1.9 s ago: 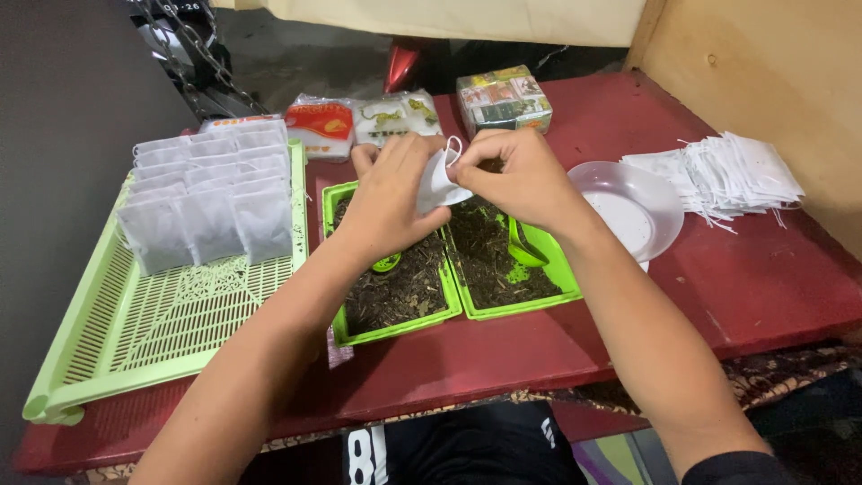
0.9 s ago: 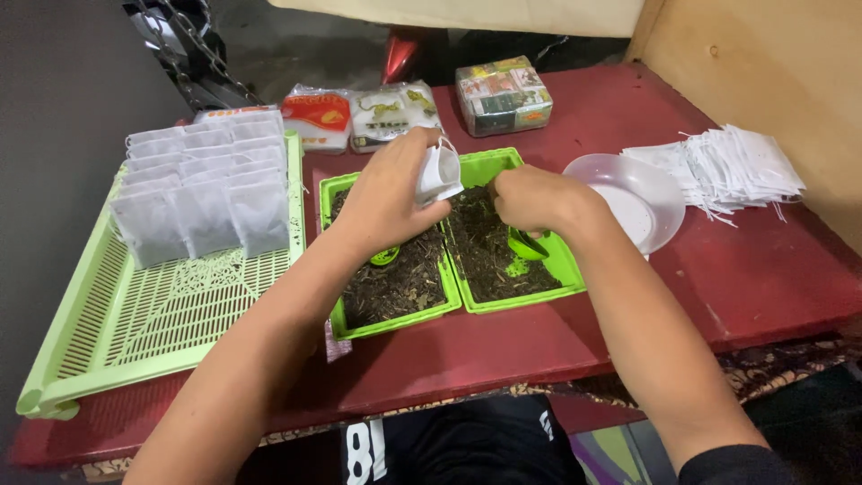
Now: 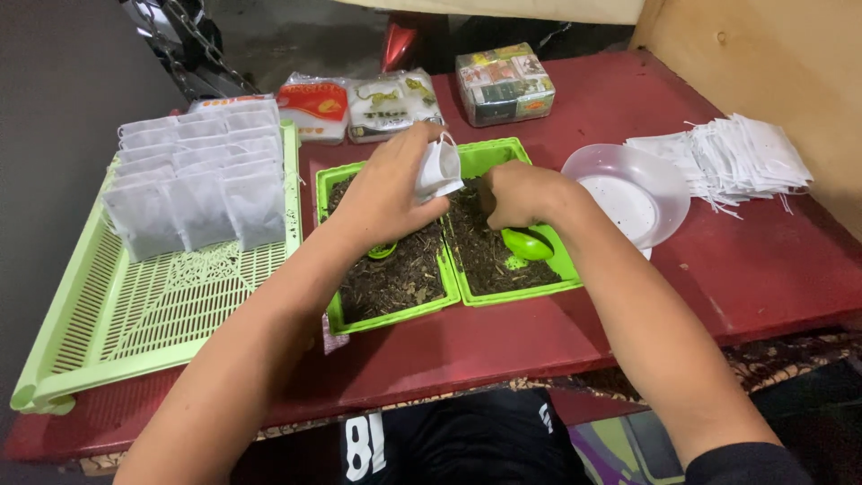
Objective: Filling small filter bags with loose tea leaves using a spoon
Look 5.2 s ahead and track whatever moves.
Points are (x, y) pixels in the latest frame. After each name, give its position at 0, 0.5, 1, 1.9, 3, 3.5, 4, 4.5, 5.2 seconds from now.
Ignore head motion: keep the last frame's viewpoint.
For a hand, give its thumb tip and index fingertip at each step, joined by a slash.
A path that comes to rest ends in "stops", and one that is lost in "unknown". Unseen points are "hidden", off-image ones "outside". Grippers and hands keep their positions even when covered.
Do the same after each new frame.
white filter bag: (436, 172) (427, 160) (413, 152) (355, 156) (348, 157) (365, 136) (421, 175) stops
green plastic spoon: (517, 237) (495, 193) (492, 169) (482, 175) (484, 177) (485, 167) (495, 183) (481, 194) (500, 200)
left hand: (438, 196)/(444, 137) (432, 184)/(435, 124) (421, 172)/(415, 124) (358, 162)/(349, 157) (344, 162)/(347, 161) (378, 156)/(370, 136) (439, 208)/(414, 167) (435, 209)/(428, 162) (439, 206)/(428, 162)
right hand: (493, 227)/(496, 206) (492, 178)/(483, 172) (493, 173)/(482, 174) (482, 177)/(474, 183) (484, 178)/(478, 183) (474, 156)/(478, 165) (473, 160)/(508, 171) (490, 179)/(482, 184) (512, 149)/(501, 168)

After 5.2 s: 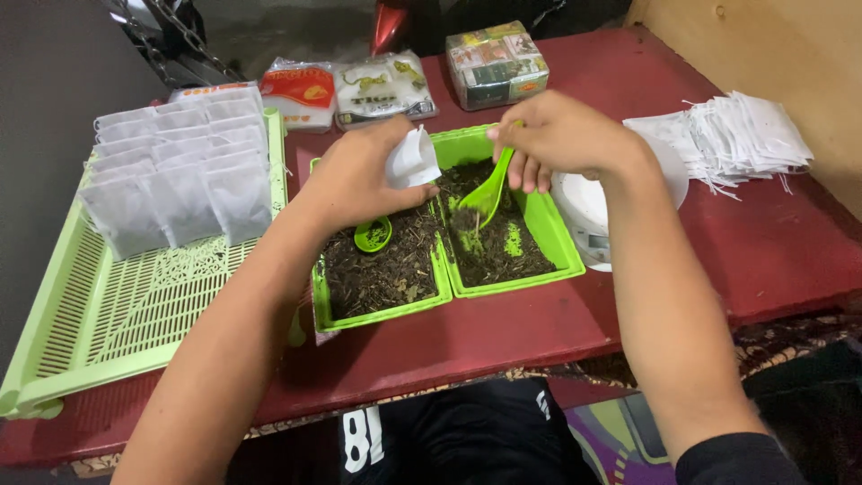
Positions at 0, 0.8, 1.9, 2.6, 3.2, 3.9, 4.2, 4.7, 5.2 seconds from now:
white filter bag: (409, 163) (411, 166) (426, 157) (422, 152) (419, 146) (416, 141) stops
green plastic spoon: (490, 186) (508, 117) (513, 82) (492, 87) (487, 75) (492, 58) (483, 128) (482, 157) (486, 205)
left hand: (426, 193)/(414, 147) (431, 199)/(407, 150) (450, 185)/(437, 157) (453, 177)/(446, 152) (454, 171)/(447, 148) (452, 164)/(448, 143) (448, 164)/(447, 134) (448, 162)/(444, 138) (442, 165)/(442, 134)
right hand: (501, 132)/(490, 152) (525, 54)/(528, 83) (551, 15)/(542, 51) (522, 35)/(523, 60) (523, 34)/(525, 55) (522, 36)/(522, 41) (482, 103)/(485, 103) (487, 152)/(504, 163) (486, 172)/(472, 174)

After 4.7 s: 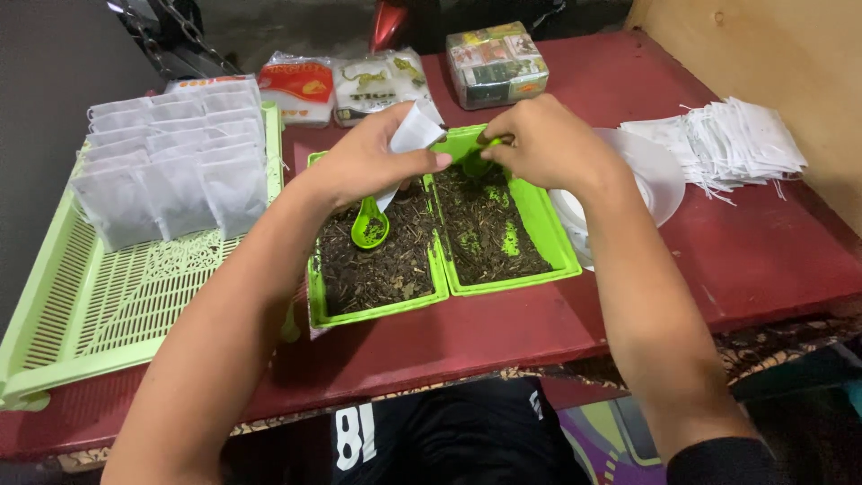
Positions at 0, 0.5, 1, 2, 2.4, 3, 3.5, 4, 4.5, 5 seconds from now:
white filter bag: (411, 137) (410, 137) (408, 135) (402, 126) (404, 126) (401, 122) stops
green plastic spoon: (482, 156) (486, 204) (471, 192) (454, 175) (471, 221) (496, 173) (480, 142) (493, 166) (503, 200) (512, 222)
left hand: (449, 160)/(445, 136) (442, 163)/(443, 132) (440, 161)/(441, 133) (437, 156)/(436, 133) (435, 155)/(437, 134) (437, 143)/(419, 134) (427, 142)/(427, 128) stops
right hand: (488, 151)/(504, 162) (486, 171)/(473, 173) (476, 172)/(456, 167) (464, 168)/(465, 172) (466, 193)/(464, 207) (490, 148)/(479, 158) (488, 139)/(481, 136) (486, 165)/(481, 161) (466, 186)/(471, 185) (467, 198)/(489, 217)

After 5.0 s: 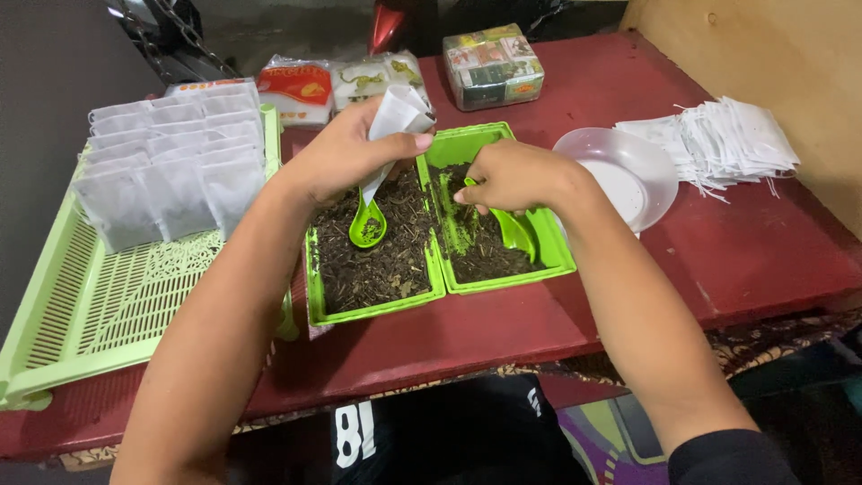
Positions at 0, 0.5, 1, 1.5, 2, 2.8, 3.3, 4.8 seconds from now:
white filter bag: (395, 120) (393, 121) (394, 121) (392, 120) (394, 127) (409, 163) (412, 159) (406, 137)
green plastic spoon: (506, 221) (477, 222) (471, 208) (482, 188) (497, 151) (504, 116) (487, 95) (483, 59)
left hand: (423, 147)/(423, 133) (425, 146)/(425, 131) (430, 143)/(410, 137) (429, 143)/(411, 136) (427, 153)/(419, 137) (430, 200)/(416, 156) (437, 188)/(422, 146) (441, 158)/(426, 126)
right hand: (462, 198)/(483, 216) (453, 192)/(463, 213) (445, 175)/(462, 194) (462, 139)/(479, 168) (498, 91)/(504, 122) (518, 44)/(521, 84) (519, 34)/(512, 69) (520, 35)/(506, 43)

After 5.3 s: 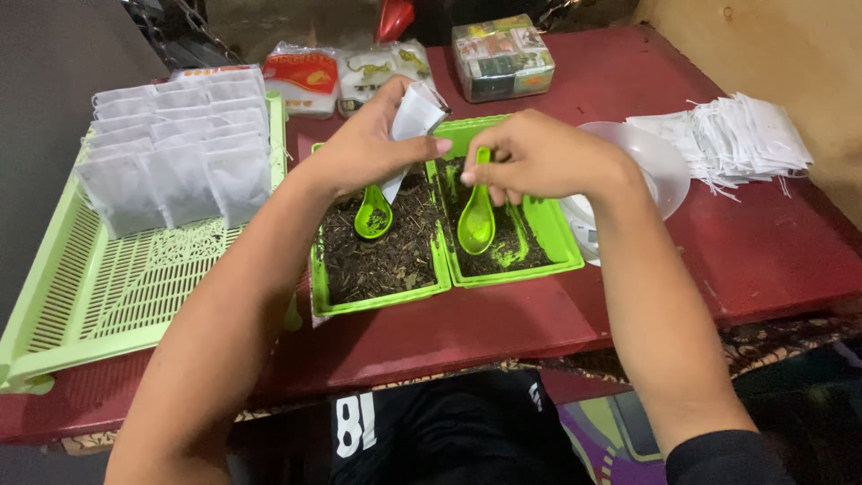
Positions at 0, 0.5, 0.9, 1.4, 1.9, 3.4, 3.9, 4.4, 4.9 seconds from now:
green plastic spoon: (478, 206) (478, 137) (493, 179) (507, 218) (491, 147) (491, 182) (470, 208) (467, 182) (477, 150)
right hand: (463, 179)/(477, 192) (484, 127)/(477, 123) (484, 150)/(493, 164) (479, 182)/(492, 202) (494, 127)/(487, 129) (474, 161)/(477, 156) (445, 178)/(452, 186) (459, 147)/(463, 163) (472, 129)/(473, 130)

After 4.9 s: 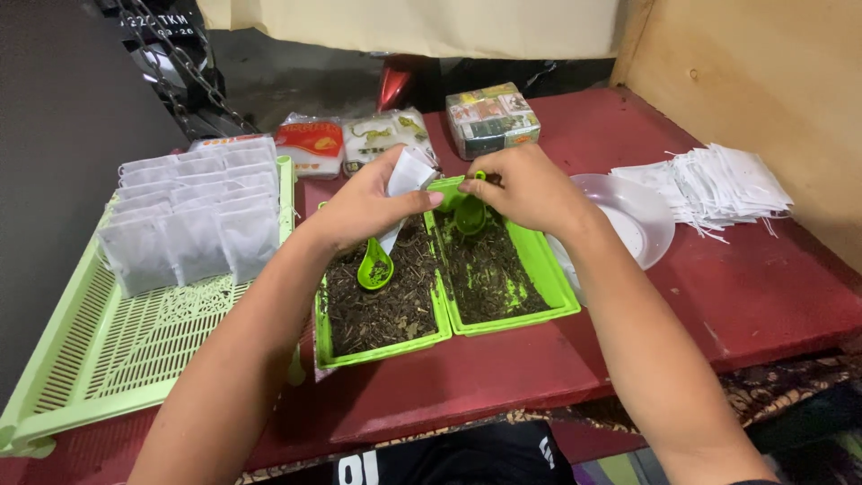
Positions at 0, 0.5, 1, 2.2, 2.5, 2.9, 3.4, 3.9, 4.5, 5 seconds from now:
green plastic spoon: (473, 206) (466, 234) (489, 206) (468, 225) (479, 201) (494, 150) (472, 141) (483, 124) (472, 233) (488, 264)
right hand: (467, 188)/(468, 189) (470, 214)/(461, 213) (485, 189)/(487, 189) (465, 187)/(466, 198) (488, 156)/(484, 173) (519, 99)/(518, 128) (496, 115)/(490, 121) (512, 101)/(509, 113) (486, 209)/(466, 222) (478, 234)/(480, 250)

